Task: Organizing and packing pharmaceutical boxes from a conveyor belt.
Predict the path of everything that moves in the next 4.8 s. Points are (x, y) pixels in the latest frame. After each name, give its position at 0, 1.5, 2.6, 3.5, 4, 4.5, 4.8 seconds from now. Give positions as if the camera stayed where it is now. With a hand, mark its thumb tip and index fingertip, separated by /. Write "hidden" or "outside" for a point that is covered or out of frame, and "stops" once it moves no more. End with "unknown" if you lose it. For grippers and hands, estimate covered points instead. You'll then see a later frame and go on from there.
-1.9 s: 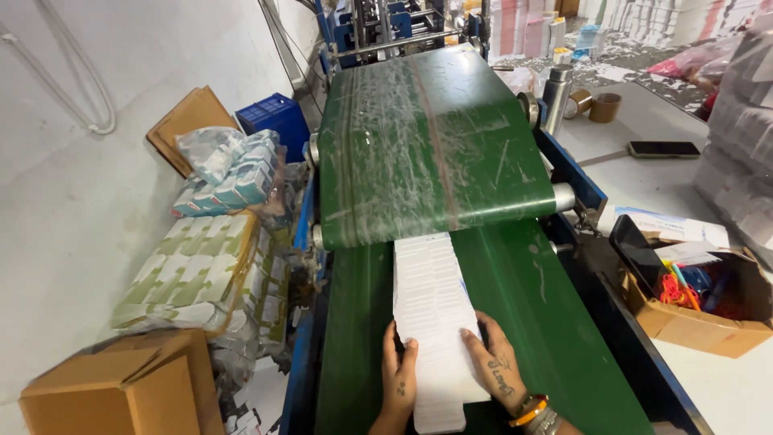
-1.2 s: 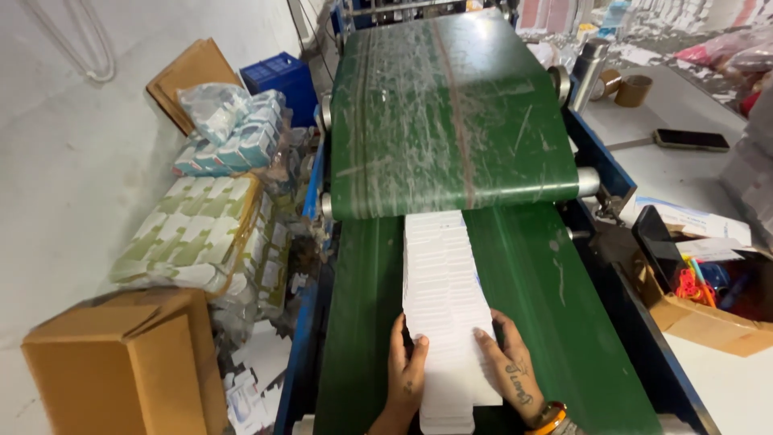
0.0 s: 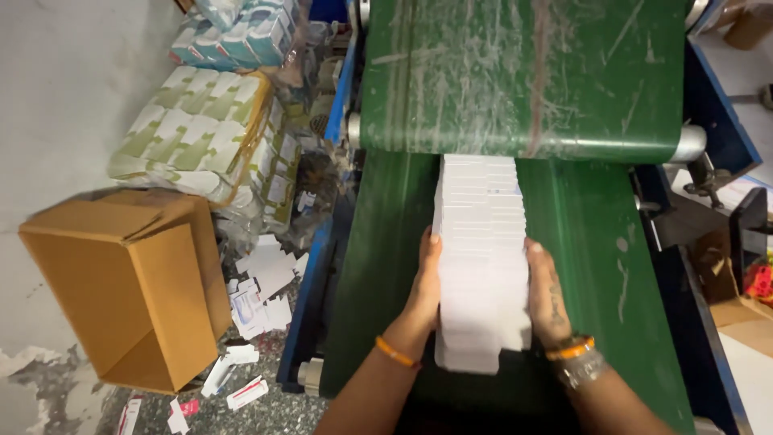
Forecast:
stack of flat white medicine cartons: (481, 266) (485, 277) (466, 275) (482, 249) (477, 260) (509, 318) (526, 342)
left hand: (434, 239)/(445, 224) (445, 260)/(439, 230) (424, 280)/(415, 251) (439, 172)/(463, 179) (454, 173)/(456, 176) (488, 272)/(470, 232) (511, 305)/(503, 260)
right hand: (536, 249)/(519, 241) (543, 265)/(533, 257) (533, 289)/(523, 267) (508, 165)/(493, 178) (499, 173)/(487, 182) (542, 251)/(518, 251) (565, 312)/(541, 283)

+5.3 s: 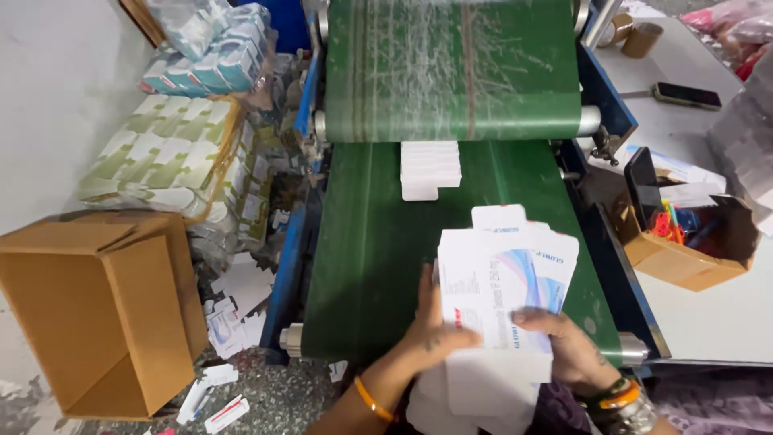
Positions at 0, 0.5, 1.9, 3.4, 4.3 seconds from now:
stack of flat white medicine cartons: (498, 312) (522, 280) (445, 261) stops
red rubber band: hidden hidden hidden (652, 239) (496, 210)
left hand: (474, 330)/(445, 260) (466, 322)/(428, 214) (452, 286)/(450, 209) (452, 292)/(468, 216) (450, 292)/(480, 209)
right hand: (521, 319)/(498, 314) (504, 334)/(503, 300) (523, 217)/(518, 197) (647, 248)/(653, 247) (500, 206)/(501, 207)

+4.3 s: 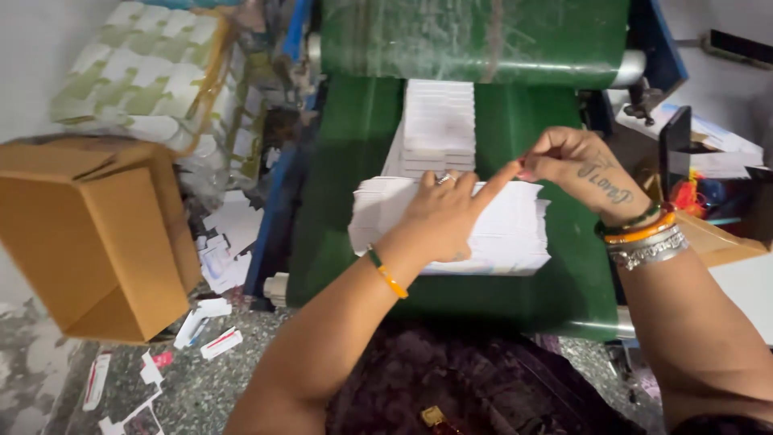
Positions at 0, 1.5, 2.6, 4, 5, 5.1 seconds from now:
stack of flat white medicine cartons: (453, 226) (415, 218) (414, 234) (497, 313) outside outside
left hand: (457, 255)/(505, 165) (446, 192)/(451, 149) (344, 252)/(346, 221) (441, 298)/(433, 251) (339, 261)/(316, 234) (355, 255)/(329, 227)
right hand: (529, 163)/(530, 164) (452, 239)/(443, 178) (448, 260)/(428, 184) (583, 300)/(547, 283) (721, 310)/(761, 315) (678, 290)/(700, 285)

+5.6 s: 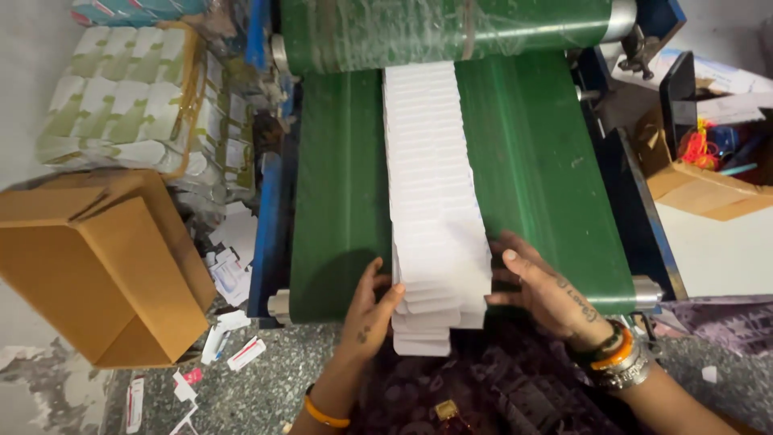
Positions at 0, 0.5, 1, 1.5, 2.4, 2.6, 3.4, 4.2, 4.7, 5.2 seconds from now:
stack of flat white medicine cartons: (435, 217) (435, 180) (428, 195) (427, 189) (423, 170) (424, 169) (421, 194) stops
left hand: (401, 284)/(379, 259) (408, 170)/(382, 156) (406, 195)/(386, 168) (403, 199)/(382, 173) (400, 208)/(380, 181) (400, 209)/(378, 184) (393, 183)/(378, 164) (389, 195)/(375, 173) (389, 199)/(377, 178) (389, 206)/(381, 182)
right hand: (510, 255)/(504, 235) (480, 171)/(473, 164) (463, 188)/(476, 168) (455, 194)/(471, 176) (449, 205)/(467, 182) (446, 206)/(465, 183) (451, 180)/(467, 165) (449, 193)/(460, 177) (449, 198)/(462, 182) (451, 204)/(458, 187)

